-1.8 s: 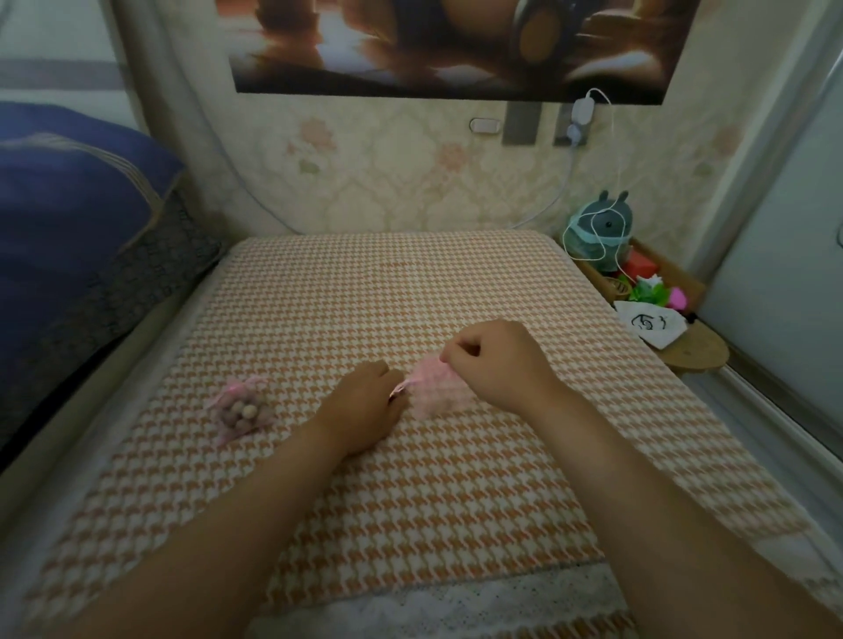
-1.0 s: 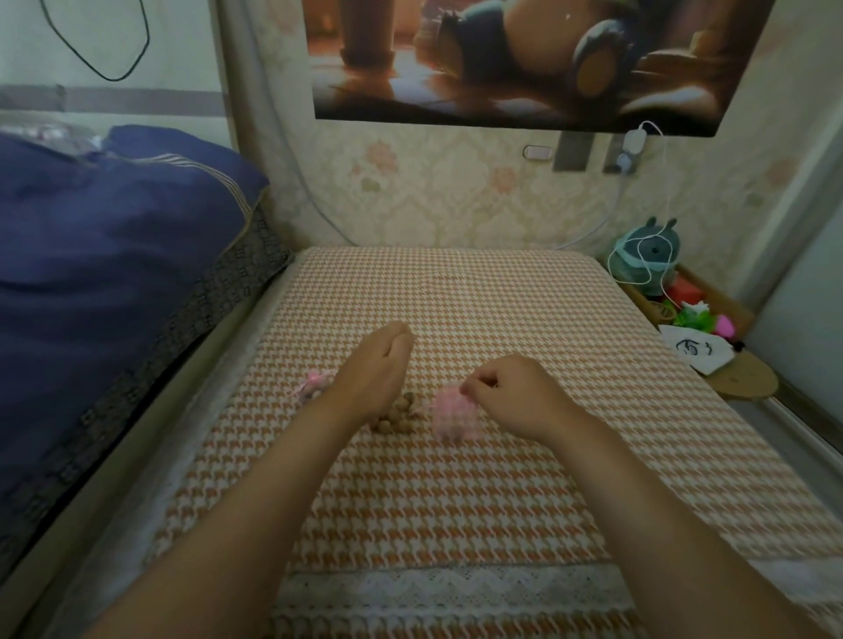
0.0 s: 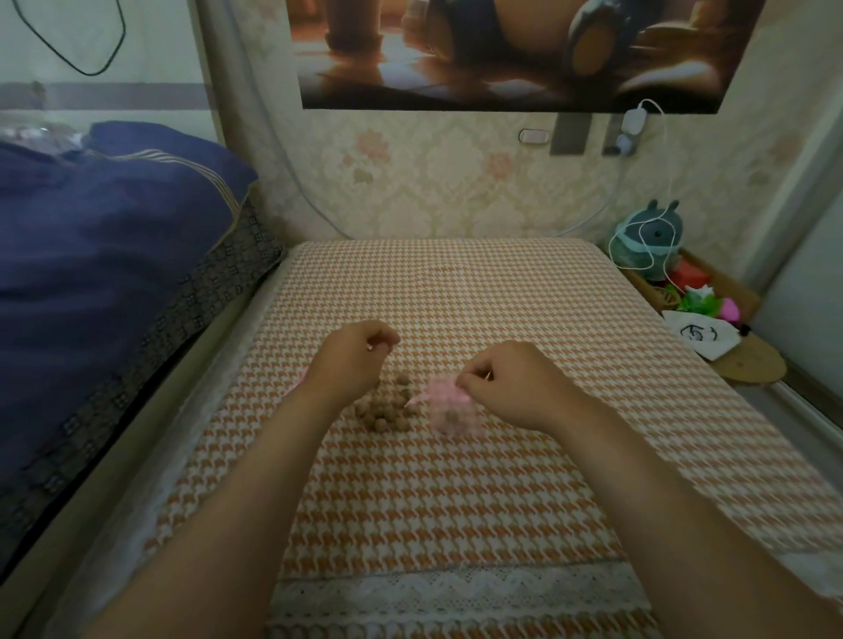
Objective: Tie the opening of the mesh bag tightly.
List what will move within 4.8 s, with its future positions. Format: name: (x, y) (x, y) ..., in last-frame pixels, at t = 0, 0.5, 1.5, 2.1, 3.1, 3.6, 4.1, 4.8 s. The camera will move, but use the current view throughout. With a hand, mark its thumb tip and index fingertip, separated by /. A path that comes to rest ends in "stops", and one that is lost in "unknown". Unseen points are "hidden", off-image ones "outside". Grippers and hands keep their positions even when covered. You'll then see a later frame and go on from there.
pink mesh drawstring bag: (452, 407) (446, 408) (443, 417) (344, 428) (346, 443) (343, 439) stops
left hand: (386, 340)/(398, 340) (403, 376)/(409, 374) (439, 374)/(437, 394) (330, 393)/(333, 414) (326, 407)/(345, 420) (326, 405)/(345, 404) (329, 407)/(346, 395) (325, 396)/(344, 395)
right hand: (461, 376)/(473, 393) (453, 373)/(462, 391) (452, 378)/(472, 405) (398, 416)/(395, 414) (343, 393)/(341, 396) (366, 418)/(380, 419) (352, 372)/(350, 367) (377, 369)/(373, 359)

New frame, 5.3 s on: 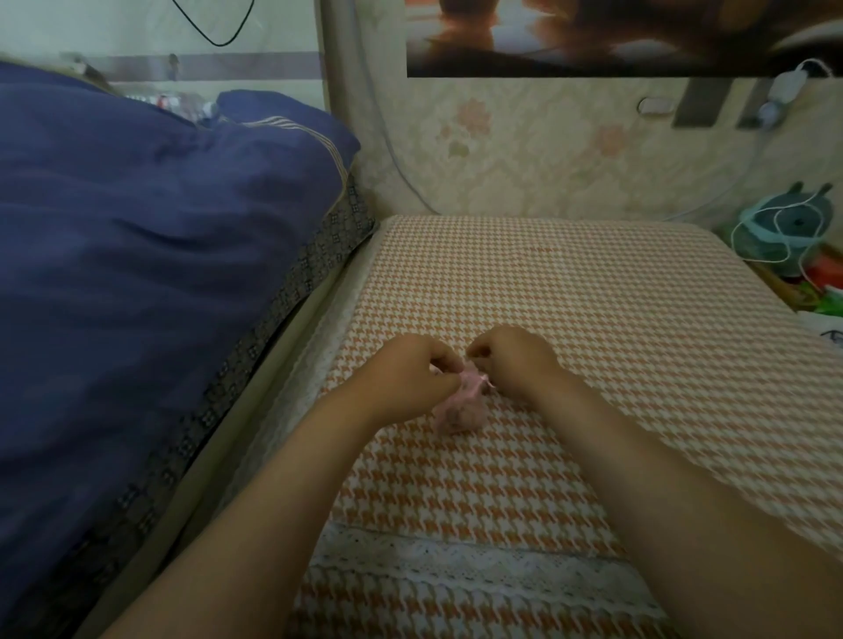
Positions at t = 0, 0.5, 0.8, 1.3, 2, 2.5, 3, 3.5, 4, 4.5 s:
pink mesh drawstring bag: (462, 404) (459, 409) (463, 410) (496, 402) (526, 411) stops
left hand: (457, 374)/(464, 366) (451, 373)/(460, 364) (456, 376)/(470, 371) (492, 367)/(510, 361) (475, 394)/(484, 389) (534, 351)/(528, 345) (524, 346)/(524, 349) (475, 378)/(477, 371) (504, 347)/(500, 339) (536, 367)/(538, 366)
right hand: (476, 355)/(467, 354) (456, 359)/(458, 352) (457, 366)/(458, 366) (503, 359)/(541, 392) (542, 380)/(527, 378) (542, 384)/(528, 375) (543, 383)/(526, 368) (534, 379)/(523, 367) (536, 378)/(523, 366) (544, 381)/(529, 379)

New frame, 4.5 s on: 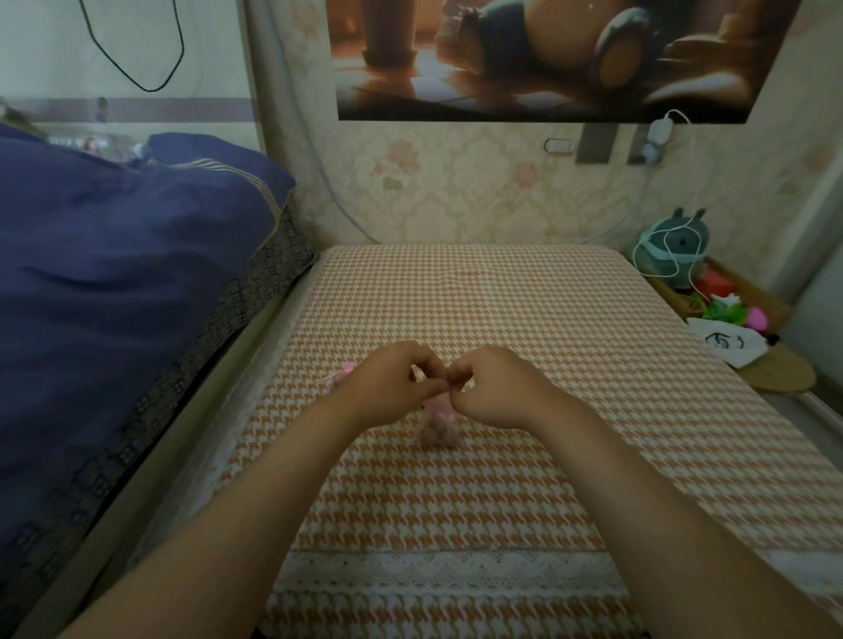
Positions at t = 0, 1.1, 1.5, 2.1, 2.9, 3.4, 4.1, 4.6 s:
pink mesh drawstring bag: (440, 422) (438, 420) (438, 426) (422, 407) (395, 413) stops
left hand: (444, 381)/(445, 380) (432, 368)/(433, 366) (452, 392)/(448, 383) (419, 373)/(415, 386) (388, 390)/(401, 386) (386, 387)/(397, 377) (389, 381)/(394, 372) (388, 380)/(393, 372)
right hand: (450, 393)/(439, 392) (451, 392)/(434, 385) (452, 399)/(444, 398) (466, 374)/(452, 376) (409, 366)/(409, 361) (416, 361)/(410, 356) (435, 367)/(421, 359) (387, 378)/(381, 357)

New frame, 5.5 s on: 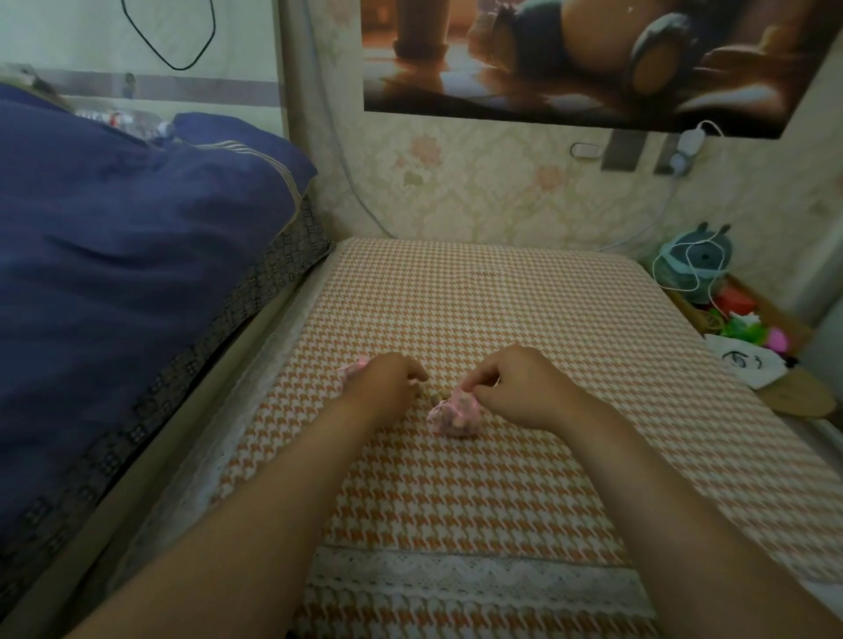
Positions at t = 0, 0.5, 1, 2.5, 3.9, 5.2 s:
pink mesh drawstring bag: (456, 415) (463, 412) (465, 416) (464, 410) (410, 414) (406, 410)
left hand: (415, 384)/(426, 377) (438, 375)/(434, 366) (476, 384)/(474, 378) (466, 367)/(464, 361) (403, 383)/(412, 386) (411, 409)/(411, 360)
right hand: (477, 387)/(462, 390) (477, 383)/(460, 380) (476, 384)/(470, 391) (486, 381)/(465, 377) (446, 390)/(435, 379) (406, 399)/(397, 390)

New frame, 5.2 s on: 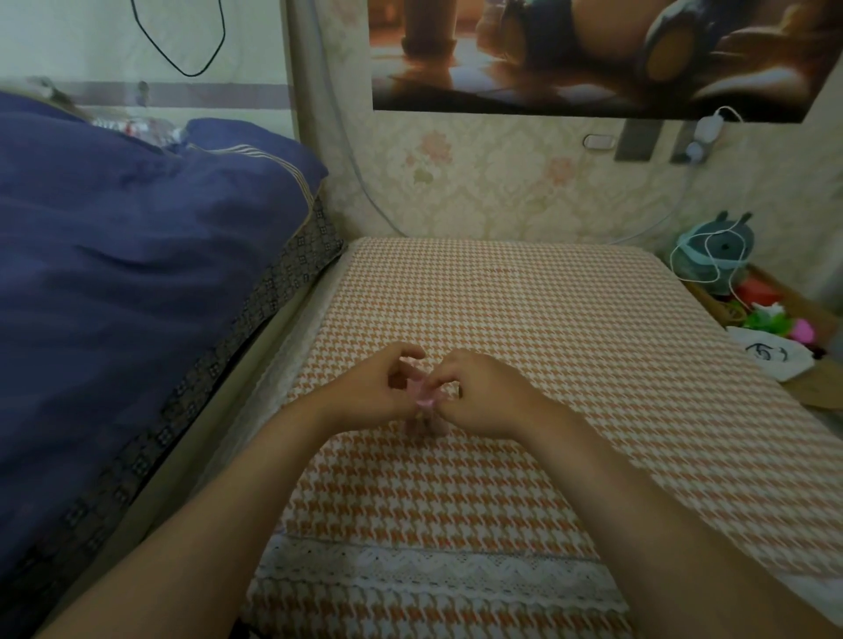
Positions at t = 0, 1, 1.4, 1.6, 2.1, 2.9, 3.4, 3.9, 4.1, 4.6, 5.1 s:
pink mesh drawstring bag: (424, 408) (423, 404) (427, 405) (429, 409) (439, 417) (437, 413) (433, 413) (437, 425) (441, 442) (454, 458) (456, 457)
left hand: (430, 408)/(428, 358) (443, 412)/(432, 404) (445, 411)/(434, 398) (446, 428)/(441, 402) (450, 402)/(441, 403) (397, 394)/(386, 405) (385, 388)/(375, 403) (408, 389)/(408, 396) (419, 393)/(417, 399) (456, 417)/(462, 427) (456, 414)/(457, 427)
right hand: (424, 398)/(414, 388) (432, 402)/(422, 397) (435, 392)/(426, 387) (433, 396)/(427, 396) (443, 389)/(442, 364) (483, 394)/(494, 408) (491, 400)/(496, 417) (489, 408)/(498, 420) (486, 416)/(495, 427) (455, 403)/(457, 413) (460, 407)/(458, 421)

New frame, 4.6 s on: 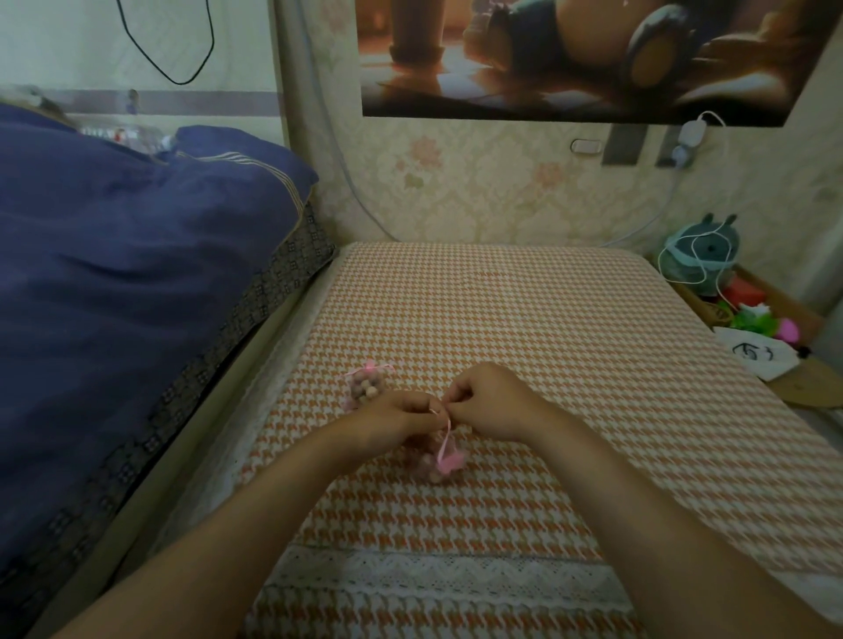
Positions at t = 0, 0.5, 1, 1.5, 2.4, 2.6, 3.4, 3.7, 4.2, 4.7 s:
pink mesh drawstring bag: (441, 461) (443, 460) (443, 450) (423, 426) (411, 434) (411, 434) (426, 436) (439, 435) (447, 437) (446, 439)
left hand: (442, 421)/(448, 431) (442, 418)/(444, 431) (450, 427)/(437, 426) (418, 413)/(404, 415) (383, 416)/(372, 419) (391, 418)/(374, 438) (425, 415)/(421, 405) (431, 408)/(435, 396) (448, 405)/(440, 377) (445, 405)/(435, 378)
right hand: (442, 407)/(444, 417) (446, 411)/(444, 424) (441, 422)/(443, 427) (445, 413)/(445, 423) (414, 407)/(420, 416) (417, 408)/(420, 418) (423, 404)/(438, 413) (440, 410)/(440, 411) (442, 400)/(438, 401) (448, 418)/(444, 417)

